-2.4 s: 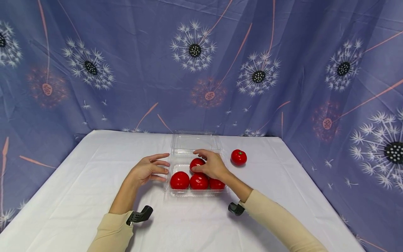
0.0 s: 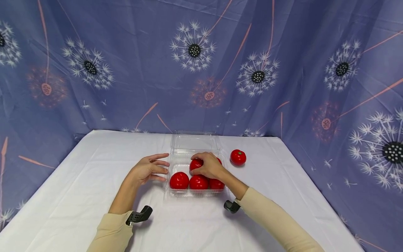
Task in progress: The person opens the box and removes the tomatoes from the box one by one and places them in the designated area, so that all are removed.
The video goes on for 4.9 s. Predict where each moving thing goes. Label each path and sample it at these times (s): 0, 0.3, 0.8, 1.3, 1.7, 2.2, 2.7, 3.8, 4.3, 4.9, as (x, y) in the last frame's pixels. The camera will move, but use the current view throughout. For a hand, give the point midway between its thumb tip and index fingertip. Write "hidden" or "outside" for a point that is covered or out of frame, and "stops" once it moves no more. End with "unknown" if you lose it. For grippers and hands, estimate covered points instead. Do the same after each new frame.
red tomato: (197, 167) (197, 167) (197, 166) (196, 165) (196, 161) (199, 158) (201, 157) (206, 155) stops
right hand: (191, 167) (190, 167) (190, 167) (191, 163) (193, 157) (195, 154) (198, 153) (202, 152) stops

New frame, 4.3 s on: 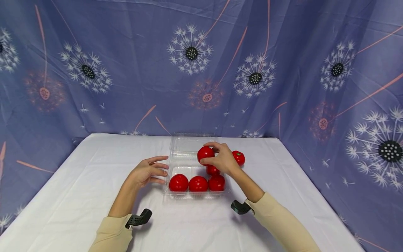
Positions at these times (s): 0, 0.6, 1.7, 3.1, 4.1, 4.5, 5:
red tomato: (206, 155) (205, 156) (206, 155) (213, 154) (240, 153) (249, 154) (255, 154)
right hand: (202, 153) (203, 153) (204, 154) (211, 152) (240, 152) (249, 153) (256, 153)

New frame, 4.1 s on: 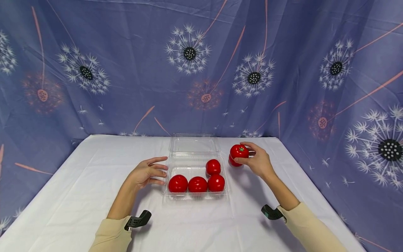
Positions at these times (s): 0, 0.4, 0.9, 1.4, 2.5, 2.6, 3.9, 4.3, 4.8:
red tomato: (239, 153) (248, 154) (254, 154) (256, 156) (254, 159) stops
right hand: (239, 152) (249, 153) (256, 153) (258, 154) (256, 157) (256, 157) (256, 157) (256, 157) (255, 151)

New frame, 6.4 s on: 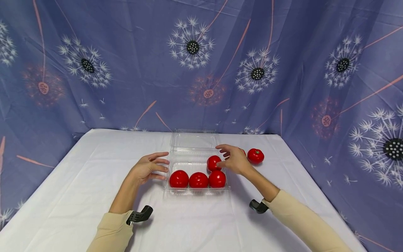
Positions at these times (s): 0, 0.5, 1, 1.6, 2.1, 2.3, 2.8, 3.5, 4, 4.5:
red tomato: (214, 164) (214, 164) (213, 164) (209, 164) (207, 164) (206, 164) (204, 164) stops
right hand: (217, 157) (216, 160) (215, 162) (208, 162) (207, 163) (206, 163) (205, 163) (200, 164) stops

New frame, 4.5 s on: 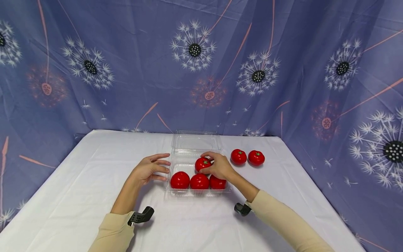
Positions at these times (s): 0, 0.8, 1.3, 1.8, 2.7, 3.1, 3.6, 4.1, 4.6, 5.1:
red tomato: (203, 165) (205, 162) (207, 159) (214, 155) (242, 148) (260, 147) (273, 149) (274, 156) stops
right hand: (200, 165) (203, 161) (204, 159) (211, 154) (242, 146) (261, 143) (275, 145) (276, 152) stops

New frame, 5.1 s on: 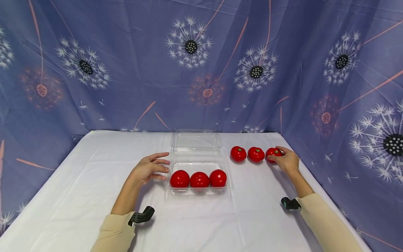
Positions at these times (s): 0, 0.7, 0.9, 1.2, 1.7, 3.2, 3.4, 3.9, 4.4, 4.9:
right hand: (276, 152) (276, 152) (277, 148) (273, 142) (244, 140) (179, 170) (176, 172) (174, 176) stops

